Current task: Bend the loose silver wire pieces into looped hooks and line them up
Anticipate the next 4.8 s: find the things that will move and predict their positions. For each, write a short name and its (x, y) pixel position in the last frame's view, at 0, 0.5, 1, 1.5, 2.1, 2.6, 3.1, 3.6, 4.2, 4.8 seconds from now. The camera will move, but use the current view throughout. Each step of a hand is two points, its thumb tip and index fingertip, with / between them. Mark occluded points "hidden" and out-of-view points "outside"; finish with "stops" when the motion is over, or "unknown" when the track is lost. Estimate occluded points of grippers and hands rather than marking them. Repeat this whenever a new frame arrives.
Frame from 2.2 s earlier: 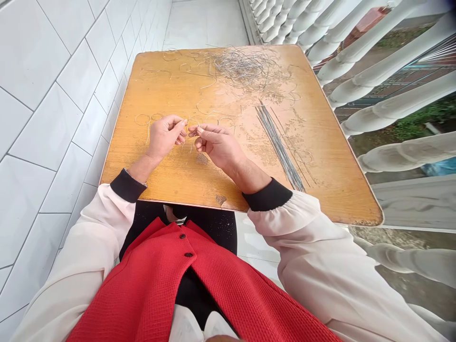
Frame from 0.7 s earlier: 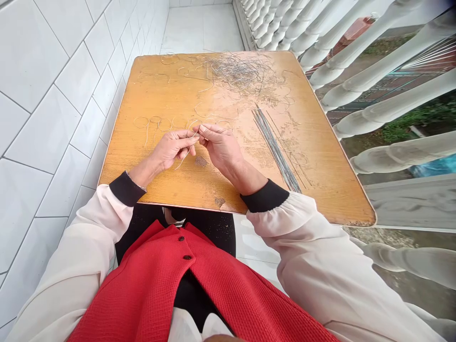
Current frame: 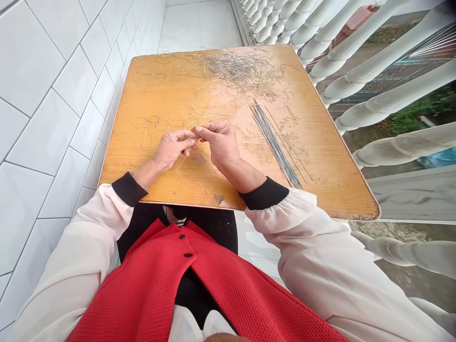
thin silver wire piece: (192, 141) (200, 132) (192, 132) (185, 130) (185, 130) (184, 127) (188, 134) (191, 136) (191, 134) (191, 132)
left hand: (196, 139)/(199, 141) (198, 156)/(196, 157) (189, 126)/(186, 133) (182, 122)/(181, 129) (183, 125)/(182, 130) (182, 118)/(181, 124) (179, 127)/(179, 130) stops
right hand: (193, 128)/(193, 134) (202, 117)/(201, 124) (187, 128)/(189, 135) (190, 136)/(181, 134) (185, 134)/(183, 133) (185, 134)/(186, 131) (188, 132)/(191, 132) (189, 130)/(191, 136) stops

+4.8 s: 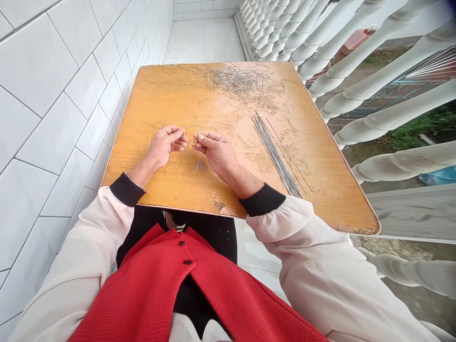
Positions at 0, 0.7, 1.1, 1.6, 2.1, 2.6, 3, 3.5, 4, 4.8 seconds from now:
thin silver wire piece: (195, 139) (195, 135) (196, 137) (194, 137) (149, 130) (138, 135) (132, 131) (134, 132) (139, 134) (133, 134)
left hand: (183, 130)/(182, 134) (184, 132)/(184, 137) (187, 135)/(188, 136) (187, 137)/(186, 140) (148, 126)/(146, 127) (137, 129)/(134, 129) (127, 125)/(124, 124) (129, 125)/(129, 125) (133, 128)/(135, 126) (121, 131)/(124, 129)
right hand: (195, 135)/(197, 141) (196, 131)/(194, 132) (196, 133)/(195, 138) (198, 135)/(192, 136) (200, 136)/(198, 134) (198, 146)/(194, 150) (190, 154)/(186, 156) (190, 155)/(186, 158) (192, 157)/(186, 158) (265, 99)/(262, 106)

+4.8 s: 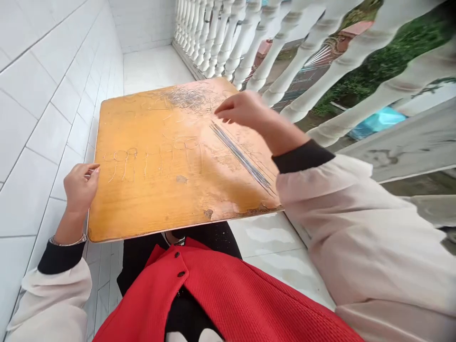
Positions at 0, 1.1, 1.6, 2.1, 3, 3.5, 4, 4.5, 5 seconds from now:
thin silver wire piece: (113, 165) (119, 171) (119, 173) (119, 174) (110, 162) stops
thin silver wire piece: hidden hidden hidden hidden (195, 102) (191, 95) (183, 82) (165, 171) (169, 193)
left hand: (100, 166)/(102, 163) (112, 183)/(120, 182) (116, 181)/(120, 181) (118, 181)/(121, 182) (114, 187)/(112, 200) (115, 189)/(113, 202) (115, 159)/(111, 153) (152, 173)/(155, 181) (135, 206)/(139, 212)
right hand: (219, 113)/(219, 118) (124, 170)/(125, 175) unknown

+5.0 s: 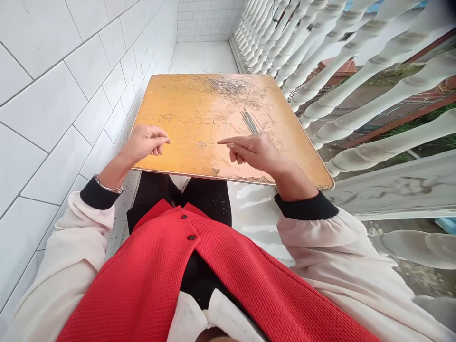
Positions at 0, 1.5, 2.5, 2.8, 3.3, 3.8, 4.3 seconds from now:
thin silver wire piece: (193, 143) (178, 159) (180, 152) (182, 146) (184, 149) (186, 151) (186, 157)
left hand: (166, 143)/(168, 147) (166, 161)/(170, 163) (166, 157)/(168, 162) (177, 145)/(179, 147) (176, 145)/(179, 146) (182, 148)/(184, 150) (166, 144)/(168, 134)
right hand: (225, 146)/(213, 146) (192, 166)/(184, 162) (194, 153)/(190, 152) (197, 135)/(191, 142) (189, 148)/(186, 151) (185, 148)/(184, 152) (185, 156)/(188, 162)

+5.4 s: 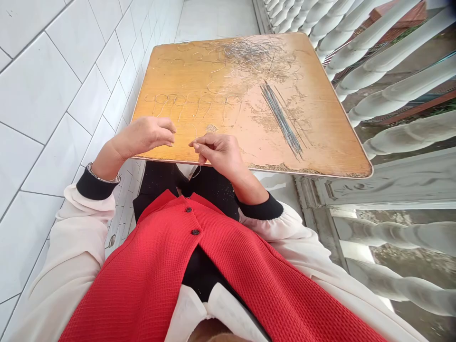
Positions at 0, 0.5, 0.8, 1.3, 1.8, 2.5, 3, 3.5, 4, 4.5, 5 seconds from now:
thin silver wire piece: (191, 147) (191, 147) (189, 140) (189, 138) (190, 132) (195, 126) (193, 126) (192, 129) (190, 127) stops
left hand: (174, 142)/(169, 141) (180, 139)/(172, 137) (188, 139)/(182, 138) (187, 128)/(187, 111) (185, 127)/(187, 124) (186, 128)/(186, 128) (188, 128)/(187, 131) (184, 134)/(187, 138) (179, 129)/(182, 131) (179, 129)/(178, 132) (182, 125)/(183, 129)
right hand: (190, 144)/(191, 153) (189, 144)/(193, 152) (186, 141)/(189, 149) (188, 139)/(192, 148) (192, 133)/(190, 137) (200, 127)/(195, 123) (197, 125)/(192, 126) (196, 126)/(192, 132) (196, 123)/(192, 123) (188, 133)/(189, 141) (190, 138)/(186, 144)

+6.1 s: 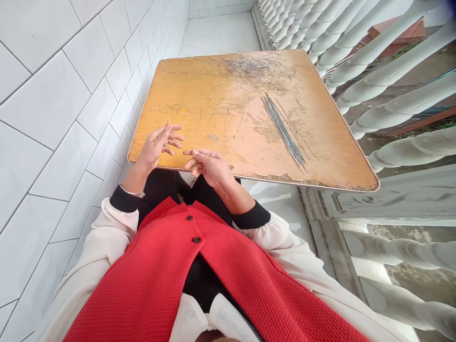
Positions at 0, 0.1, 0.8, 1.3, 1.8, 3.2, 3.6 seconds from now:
thin silver wire piece: (187, 138) (187, 139) (190, 145) (187, 147) (185, 145) (184, 144) (179, 139)
left hand: (171, 117)/(181, 129) (175, 129)/(182, 132) (191, 136)/(190, 140) (187, 135)/(186, 139) (181, 126)/(181, 133) (181, 126)/(179, 135) (179, 127)/(177, 136)
right hand: (187, 148)/(184, 155) (186, 148)/(184, 154) (181, 157)/(183, 159) (183, 163)/(179, 161) (186, 156)/(187, 163) (182, 149)/(181, 148) (185, 151)/(178, 148)

